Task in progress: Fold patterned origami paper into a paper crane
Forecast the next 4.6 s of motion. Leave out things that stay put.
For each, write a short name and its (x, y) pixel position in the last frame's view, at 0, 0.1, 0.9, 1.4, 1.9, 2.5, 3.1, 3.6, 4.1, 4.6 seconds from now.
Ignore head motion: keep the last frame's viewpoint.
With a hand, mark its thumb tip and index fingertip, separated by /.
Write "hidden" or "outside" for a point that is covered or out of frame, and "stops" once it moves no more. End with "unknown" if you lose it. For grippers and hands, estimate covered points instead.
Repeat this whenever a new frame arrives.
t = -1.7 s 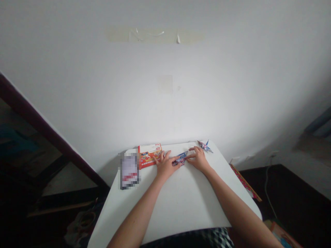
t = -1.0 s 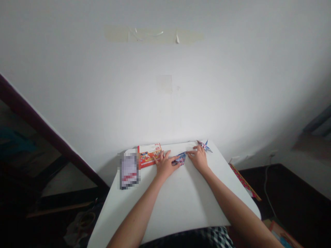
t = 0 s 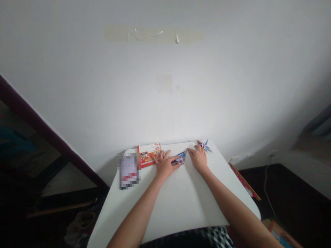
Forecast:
right hand: (190, 151)/(188, 149) (190, 152)/(188, 149) (187, 158)/(187, 157) (189, 152)/(189, 154) (190, 150)/(190, 152) (189, 152)/(188, 152) (187, 157)/(186, 157) (185, 164)/(185, 163) (185, 167)/(184, 166) (185, 164)/(185, 163)

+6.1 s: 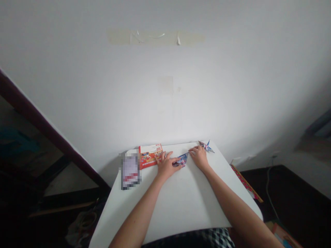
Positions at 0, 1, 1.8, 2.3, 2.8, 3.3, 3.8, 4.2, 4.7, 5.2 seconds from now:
right hand: (191, 152)/(189, 152) (189, 155)/(188, 155) (187, 162)/(186, 162) (186, 166)/(185, 164) (186, 165)/(185, 164) (186, 168)/(185, 166) (186, 162)/(185, 161) (188, 156)/(187, 155) (189, 152)/(189, 152) (191, 154)/(189, 152)

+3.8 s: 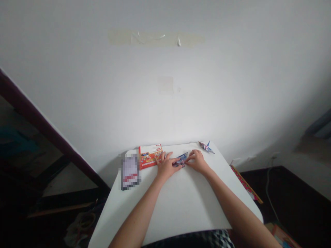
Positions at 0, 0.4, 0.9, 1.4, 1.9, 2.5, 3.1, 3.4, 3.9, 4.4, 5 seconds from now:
left hand: (181, 167)/(180, 159) (181, 166)/(180, 159) (181, 166)/(180, 159) (182, 168)/(180, 157) (181, 166)/(179, 159) (181, 169)/(180, 160) (181, 168)/(180, 161) (181, 168)/(179, 162) (173, 159)/(171, 153) (176, 165)/(176, 161) (179, 168)/(181, 165)
right hand: (186, 162)/(185, 161) (188, 157)/(187, 156) (189, 153)/(188, 152) (190, 155)/(188, 153) (189, 158)/(187, 153) (187, 162)/(184, 158) (187, 163)/(184, 157) (187, 161)/(184, 159) (189, 156)/(186, 154) (188, 160)/(184, 160) (187, 160)/(183, 156)

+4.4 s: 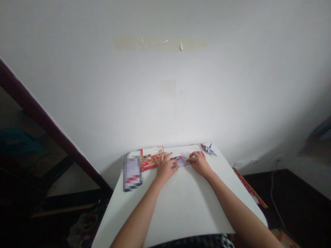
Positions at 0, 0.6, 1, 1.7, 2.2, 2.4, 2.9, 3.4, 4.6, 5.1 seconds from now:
right hand: (190, 162)/(186, 162) (189, 162)/(185, 158) (188, 165)/(184, 160) (186, 168)/(184, 163) (189, 165)/(185, 164) (190, 160)/(187, 160) (189, 159)/(188, 160) stops

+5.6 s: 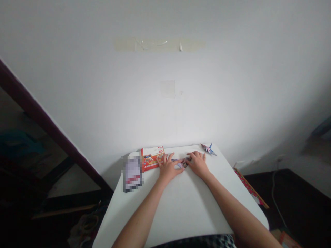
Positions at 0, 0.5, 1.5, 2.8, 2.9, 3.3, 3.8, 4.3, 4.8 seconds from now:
right hand: (187, 161)/(187, 155) (187, 163)/(189, 154) (192, 158)/(190, 153) (194, 157)/(190, 154) (194, 157)/(190, 154) (195, 156)/(190, 155) (193, 156)/(190, 155) (191, 158)/(189, 155) (190, 160)/(188, 155)

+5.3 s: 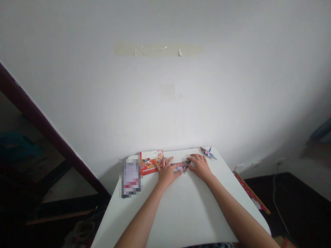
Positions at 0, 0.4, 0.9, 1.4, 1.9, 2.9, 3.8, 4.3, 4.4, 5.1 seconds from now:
right hand: (189, 165)/(187, 159) (186, 170)/(185, 161) (187, 168)/(186, 161) (185, 173)/(185, 161) (186, 169)/(186, 162) (188, 166)/(187, 160) (191, 160)/(188, 157) (193, 159)/(187, 157) (193, 159)/(187, 158) (190, 161)/(188, 158)

